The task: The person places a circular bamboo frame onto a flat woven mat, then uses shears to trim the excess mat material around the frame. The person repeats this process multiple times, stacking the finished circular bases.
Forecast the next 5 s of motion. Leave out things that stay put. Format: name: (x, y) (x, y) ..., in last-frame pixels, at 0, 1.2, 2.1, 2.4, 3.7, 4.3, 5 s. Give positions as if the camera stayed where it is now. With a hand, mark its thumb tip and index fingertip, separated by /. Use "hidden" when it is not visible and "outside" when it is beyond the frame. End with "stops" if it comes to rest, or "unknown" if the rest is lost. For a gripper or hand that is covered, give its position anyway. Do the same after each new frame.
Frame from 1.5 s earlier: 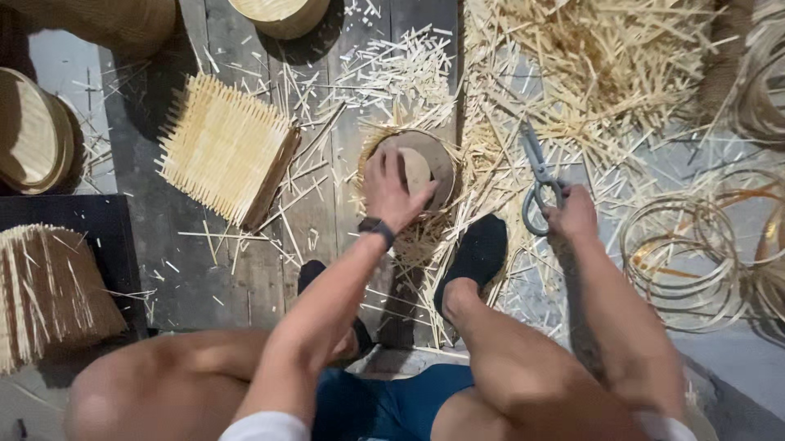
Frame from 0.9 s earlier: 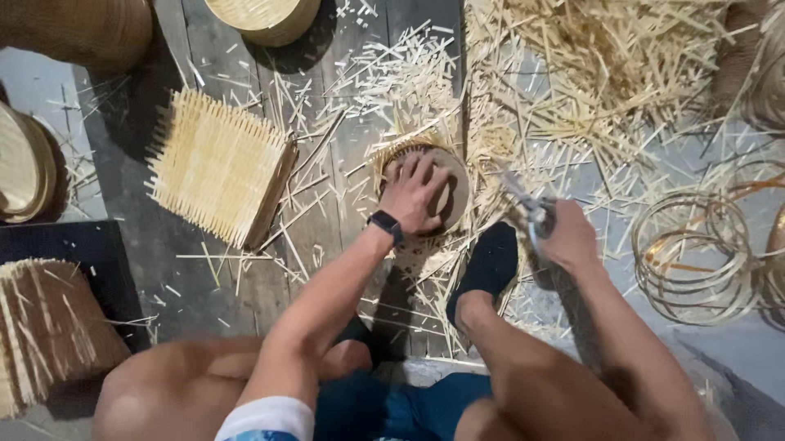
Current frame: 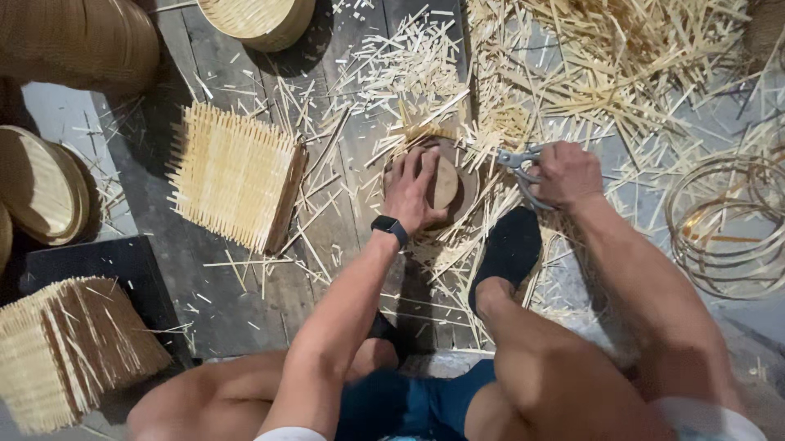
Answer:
grey-handled metal shears: (513, 163) (504, 165) (503, 158) (490, 158) (497, 156) (567, 126) (567, 126)
round wooden mold with knob: (434, 183) (433, 187) (427, 182) (429, 187) (432, 190) (435, 197) (434, 199)
round woven bamboo base: (429, 176) (428, 183) (425, 180) (427, 186) (430, 190) (432, 193) (434, 196)
left hand: (442, 216)/(434, 150) (448, 225)/(435, 157) (451, 214)/(435, 157) (445, 222)/(443, 163) (428, 229)/(458, 187) (431, 145)/(416, 147) (388, 184)/(382, 184)
right hand: (522, 169)/(542, 156) (516, 179)/(534, 163) (518, 173)/(538, 157) (511, 174)/(528, 163) (517, 174)/(523, 163) (481, 189)/(483, 185) (475, 207)/(481, 208)

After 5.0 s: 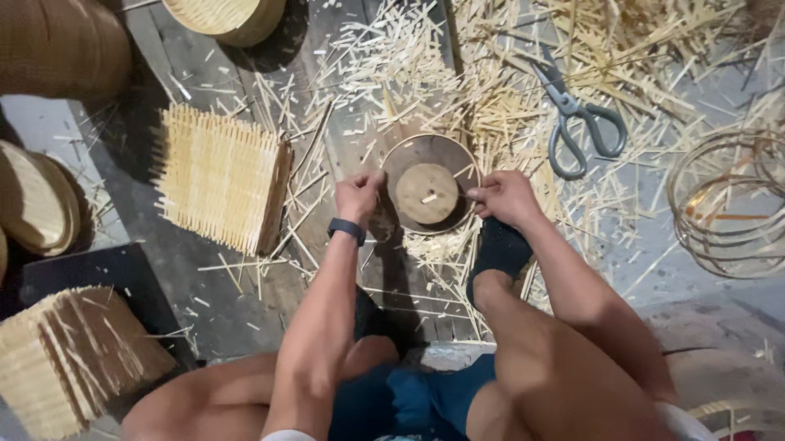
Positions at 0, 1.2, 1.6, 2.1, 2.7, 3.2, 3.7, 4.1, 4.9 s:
round wooden mold with knob: (429, 186) (425, 168) (456, 177) (575, 155) (582, 165) (585, 163) (585, 168) (448, 150) (417, 159)
round woven bamboo base: (429, 184) (421, 166) (450, 159) (406, 154) (381, 102) outside outside outside outside
woven bamboo mat: (218, 178) (218, 178) (218, 178) (218, 178) (218, 178) (218, 178) (218, 178) (218, 178) (183, 142)
left hand: (382, 174)/(376, 173) (392, 193)/(389, 184) (436, 175)/(438, 174) (365, 181)/(368, 180) (354, 162)/(363, 151) (234, 21)/(239, 3) (255, 32)/outside (392, 139)/(393, 131) (225, 173)/(214, 155)
right hand: (471, 193)/(478, 194) (472, 179)/(480, 172) (452, 199)/(460, 169) (555, 165)/(599, 122) (562, 178)/(610, 141) (563, 182)/(614, 139) (567, 171)/(621, 132) (490, 136)/(472, 142) (490, 159)/(482, 169)

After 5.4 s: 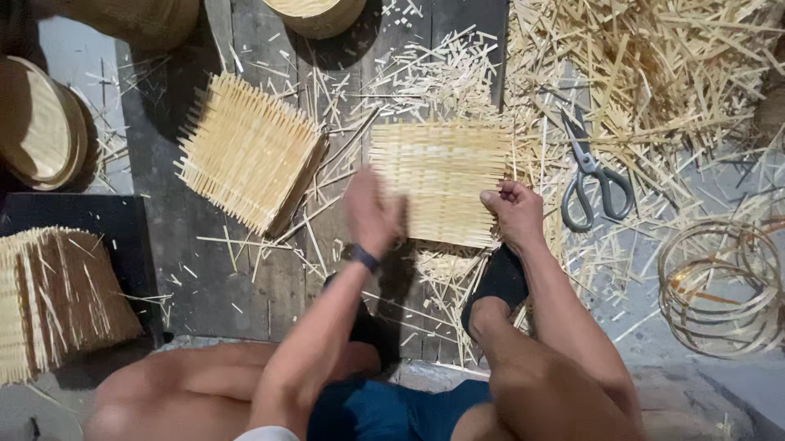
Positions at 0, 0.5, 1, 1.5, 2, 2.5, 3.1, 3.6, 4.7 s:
circular bamboo frame: hidden hidden hidden hidden (733, 280) (533, 256) (444, 271) (430, 234) (454, 184)
left hand: (404, 199)/(377, 171) (389, 187)/(379, 179) (390, 184)/(381, 175) (429, 227)/(432, 212) (525, 337)/(527, 306) (457, 167)/(491, 172) (376, 175)/(361, 208) (347, 159)/(346, 197) (405, 181)/(398, 174)
right hand: (483, 195)/(492, 190) (482, 194)/(492, 186) (481, 190)/(493, 182) (669, 276)/(696, 276) (681, 297)/(685, 290) (590, 346)/(586, 319) (521, 212)/(541, 258) (517, 209)/(494, 239) (506, 185)/(513, 179)

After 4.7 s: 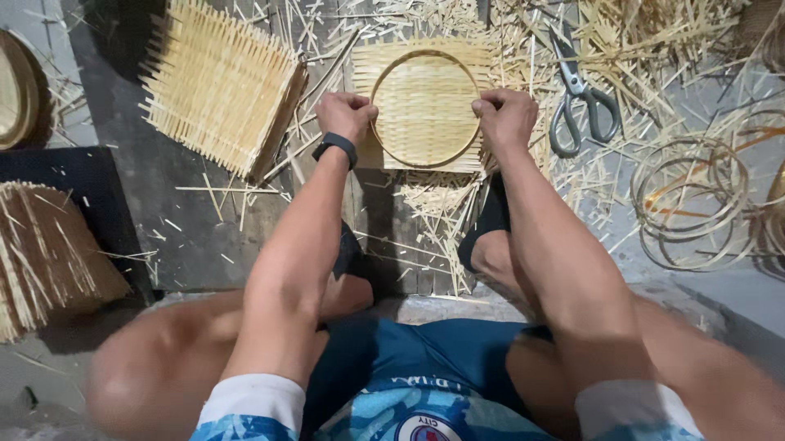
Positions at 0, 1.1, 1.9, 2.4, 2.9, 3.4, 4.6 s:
grey-handled metal shears: (575, 89) (575, 89) (575, 89) (575, 89) (575, 89) (558, 82) (499, 117)
round wooden mold with knob: hidden hidden hidden hidden (443, 98) (410, 114) (422, 126)
woven bamboo mat: (423, 107) (423, 107) (433, 85) (414, 105) (434, 98) (408, 113) (415, 114)
circular bamboo frame: (424, 108) (421, 115) (430, 98) (417, 111) (436, 97) (409, 116) (415, 124)
left hand: (373, 109)/(365, 103) (373, 120)/(366, 112) (415, 48)/(416, 41) (397, 45)/(389, 65) (435, 93)/(426, 63) (430, 155)/(412, 121) (439, 161)/(420, 93)
right hand: (478, 103)/(484, 96) (471, 108)/(477, 101) (410, 159)/(405, 109) (433, 53)/(428, 56) (677, 65)/(685, 56) (554, 135)/(578, 115) (506, 132)/(527, 112)

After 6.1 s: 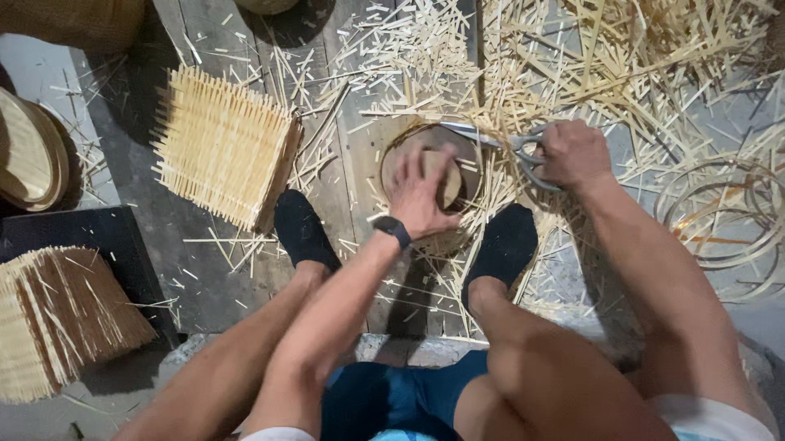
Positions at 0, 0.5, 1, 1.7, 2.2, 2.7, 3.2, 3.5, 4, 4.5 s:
grey-handled metal shears: (513, 145) (518, 147) (507, 144) (508, 142) (527, 132) (603, 176) (603, 78) (587, 93) stops
round wooden mold with knob: (430, 174) (434, 171) (433, 170) (432, 172) (436, 173) (450, 177) (439, 174) (433, 171) (456, 184) (449, 177)
woven bamboo mat: (428, 170) (431, 169) (431, 168) (429, 169) (435, 172) (450, 176) (439, 173) (433, 169) (457, 179) (449, 175)
circular bamboo frame: (429, 173) (431, 171) (431, 170) (430, 172) (435, 173) (450, 176) (439, 173) (433, 169) (457, 179) (449, 175)
left hand: (452, 220)/(446, 146) (452, 206)/(446, 150) (443, 212)/(455, 159) (454, 201)/(436, 139) (447, 208)/(447, 145) (460, 193)/(414, 140) (462, 200)/(420, 146) (415, 133)/(392, 118) (454, 130)/(447, 126) (405, 177)/(402, 180)
right hand: (531, 152)/(549, 142) (530, 161)/(547, 138) (524, 156)/(548, 141) (531, 156)/(543, 136) (536, 156)/(555, 143) (588, 193)/(607, 196) (593, 82)/(615, 82) (582, 121)/(604, 111) (501, 166)/(501, 166) (496, 186)/(497, 187)

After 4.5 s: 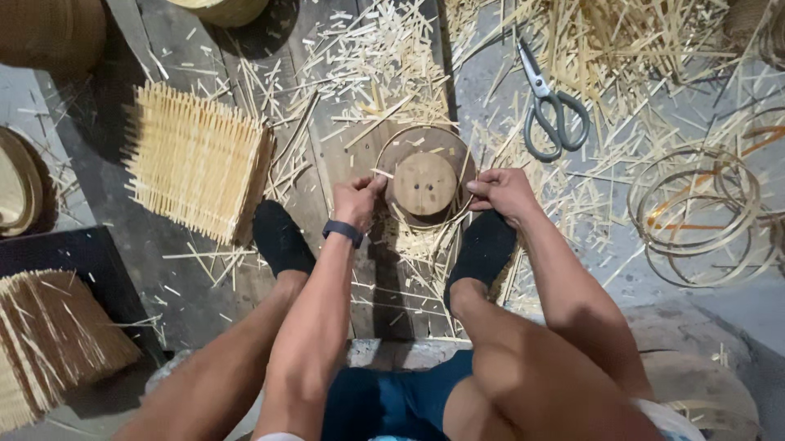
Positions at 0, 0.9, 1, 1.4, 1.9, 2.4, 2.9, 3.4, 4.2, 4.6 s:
round wooden mold with knob: (424, 178) (423, 157) (435, 159) (445, 169) (582, 170) (579, 182) (583, 181) (582, 175) (584, 172) (542, 152)
woven bamboo mat: (424, 175) (422, 158) (428, 156) (431, 168) (395, 152) (395, 153) outside outside outside outside
circular bamboo frame: (424, 175) (422, 158) (428, 156) (434, 168) (395, 152) (395, 153) outside outside outside outside
left hand: (381, 180)/(379, 183) (400, 193)/(403, 192) (401, 195)/(401, 184) (406, 161)/(414, 168) (353, 180)/(356, 172) (380, 217)/(394, 194) (246, 17)/(260, 1) (209, 10)/outside (203, 5)/outside (355, 87)/(348, 89)
right hand: (470, 184)/(472, 185) (466, 177)/(478, 167) (461, 184)/(481, 163) (459, 183)/(461, 161) (557, 174)/(618, 150) (558, 184)/(616, 160) (564, 184)/(623, 160) (561, 183)/(620, 154) (563, 181)/(620, 154) (571, 159)/(555, 130)

